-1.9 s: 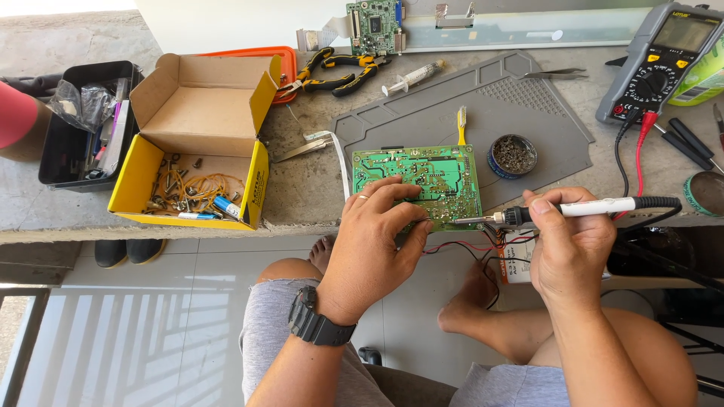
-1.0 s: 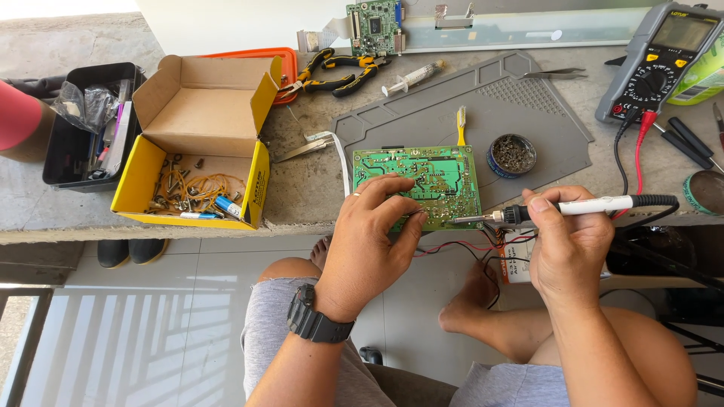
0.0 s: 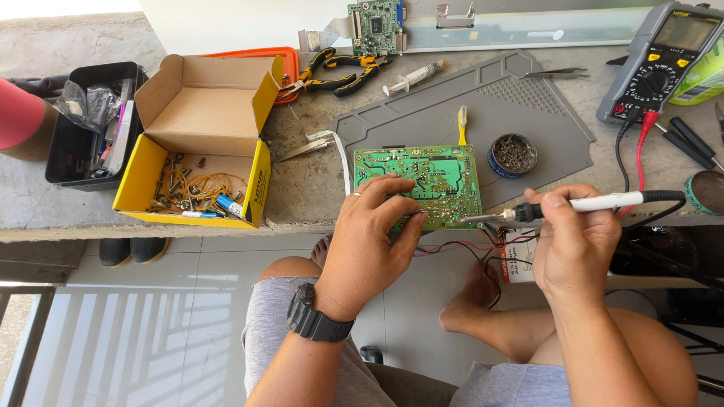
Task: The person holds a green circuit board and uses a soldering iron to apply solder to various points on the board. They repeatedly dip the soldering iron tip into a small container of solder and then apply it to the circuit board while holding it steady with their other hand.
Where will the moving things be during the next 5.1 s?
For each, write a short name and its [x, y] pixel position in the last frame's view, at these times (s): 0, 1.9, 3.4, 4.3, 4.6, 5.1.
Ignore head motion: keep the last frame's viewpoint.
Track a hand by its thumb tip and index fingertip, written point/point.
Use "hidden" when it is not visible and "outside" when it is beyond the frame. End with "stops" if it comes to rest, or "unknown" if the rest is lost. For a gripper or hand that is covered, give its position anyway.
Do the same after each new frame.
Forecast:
white and black soldering iron: [571, 206] [541, 161] [620, 155] [620, 153] [667, 149] [713, 150]
left hand: [422, 214]/[420, 213] [398, 201]/[394, 202] [388, 194]/[386, 196] [416, 187]/[413, 192] [481, 148]/[474, 152] [486, 133]/[477, 145]
right hand: [550, 198]/[551, 201] [562, 197]/[551, 182] [594, 143]/[596, 147] [592, 142]/[593, 147] [639, 132]/[637, 140] [690, 128]/[689, 134]

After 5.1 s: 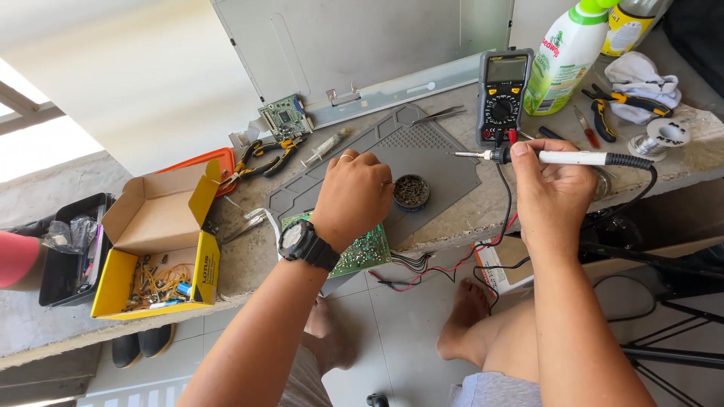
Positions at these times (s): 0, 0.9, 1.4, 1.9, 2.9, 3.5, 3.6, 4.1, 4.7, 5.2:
white and black soldering iron: [545, 157] [509, 169] [461, 212] [452, 215] stops
short piece of solder wire: hidden hidden hidden [353, 265] [355, 264] [354, 264] [353, 264] [315, 253] stops
left hand: [384, 181]/[382, 191] [364, 202]/[361, 206] [332, 272]/[328, 272] [342, 269]/[340, 267] [346, 269]/[343, 267] [346, 269]/[345, 266] [345, 269]/[344, 266] [307, 255]/[305, 256] stops
right hand: [521, 144]/[526, 148] [487, 164]/[489, 166] [443, 210]/[444, 211] [434, 214]/[436, 218] stops

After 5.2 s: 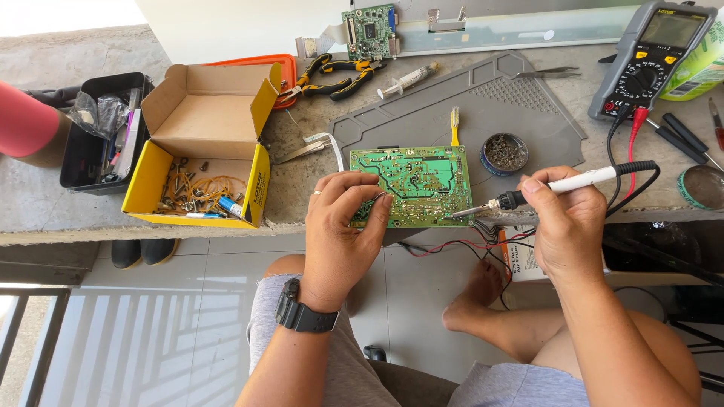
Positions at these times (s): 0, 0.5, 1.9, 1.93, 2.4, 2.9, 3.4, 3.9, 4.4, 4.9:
white and black soldering iron: [553, 187] [555, 180] [532, 186] stops
short piece of solder wire: [397, 196] [401, 200] [418, 215] stops
left hand: [387, 197]/[385, 199] [391, 201]/[388, 202] [406, 219]/[406, 218] stops
right hand: [530, 183]/[530, 185] [532, 175]/[531, 177] [510, 182]/[510, 185] stops

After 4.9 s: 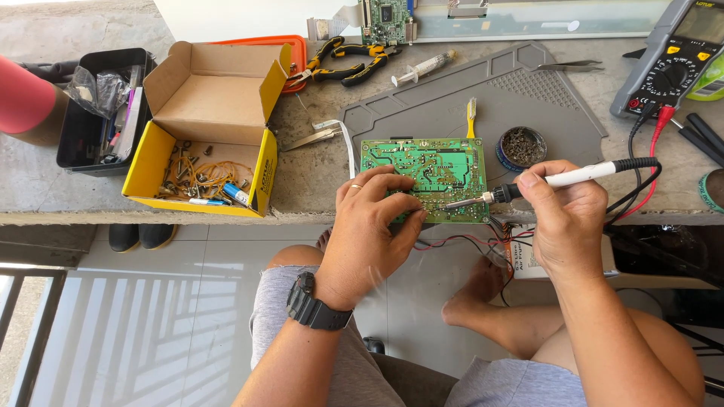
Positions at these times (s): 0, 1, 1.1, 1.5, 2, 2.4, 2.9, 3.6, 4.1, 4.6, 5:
white and black soldering iron: [550, 181] [551, 182] [551, 181] [551, 180] [566, 177] [559, 180] stops
short piece of solder wire: [434, 209] [420, 197] [417, 191] [417, 193] [417, 195] [434, 205] [439, 207] [438, 207] [439, 207] [432, 203] [430, 202]
left hand: [422, 214]/[422, 212] [412, 199]/[410, 198] [406, 194]/[405, 191] [372, 183]/[381, 167] [402, 198]/[398, 196] [421, 206]/[415, 206] [425, 209]/[419, 208] [426, 210]/[421, 209] [426, 210]/[421, 211] [422, 205]/[416, 206] [420, 204]/[415, 205]
right hand: [528, 176]/[527, 179] [528, 176]/[528, 179] [529, 176]/[528, 179] [527, 176]/[528, 180] [544, 171]/[543, 171] [536, 174]/[535, 177] stops

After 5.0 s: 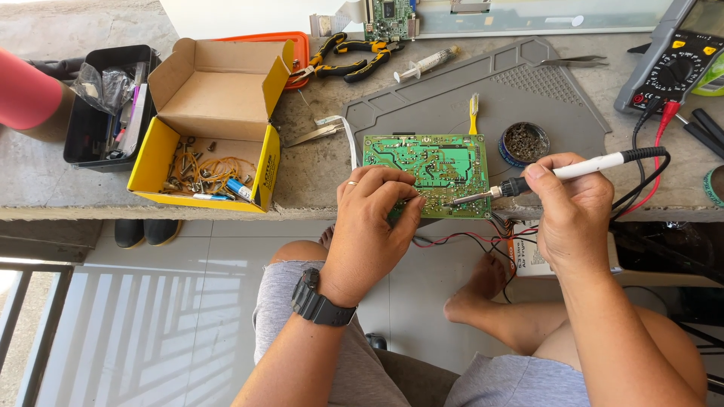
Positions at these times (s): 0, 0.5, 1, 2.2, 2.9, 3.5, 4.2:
white and black soldering iron: [558, 173] [571, 171] [562, 172] [561, 172] [562, 172] [574, 172] [569, 174]
right hand: [532, 169]/[535, 173] [548, 166]/[548, 167] [537, 167]/[538, 170] [536, 167]/[537, 170] [539, 166]/[540, 168] stops

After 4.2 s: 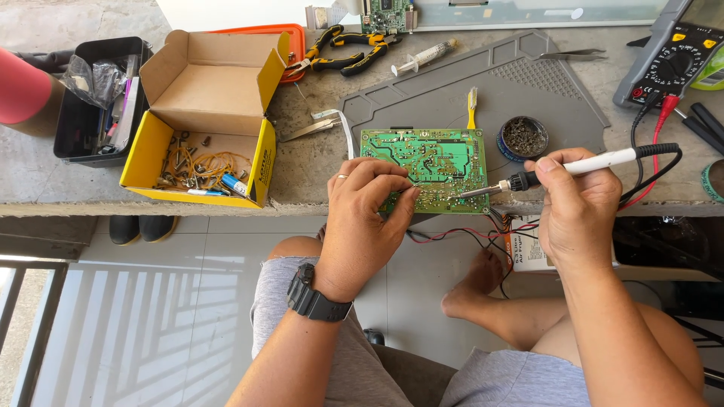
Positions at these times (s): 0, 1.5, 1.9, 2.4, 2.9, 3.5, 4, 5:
white and black soldering iron: [568, 168] [566, 169] [571, 167] [581, 181] [574, 182] stops
short piece of solder wire: [427, 189] [428, 190] [429, 189] [440, 195] [451, 197] stops
left hand: [415, 190]/[411, 193] [418, 192]/[416, 194] [421, 192]/[416, 194] [429, 197]/[424, 197] [439, 199]/[435, 201] stops
right hand: [543, 162]/[545, 164] [542, 163]/[544, 164] [548, 162]/[548, 165] [560, 172]/[558, 179] [552, 174]/[551, 176] stops

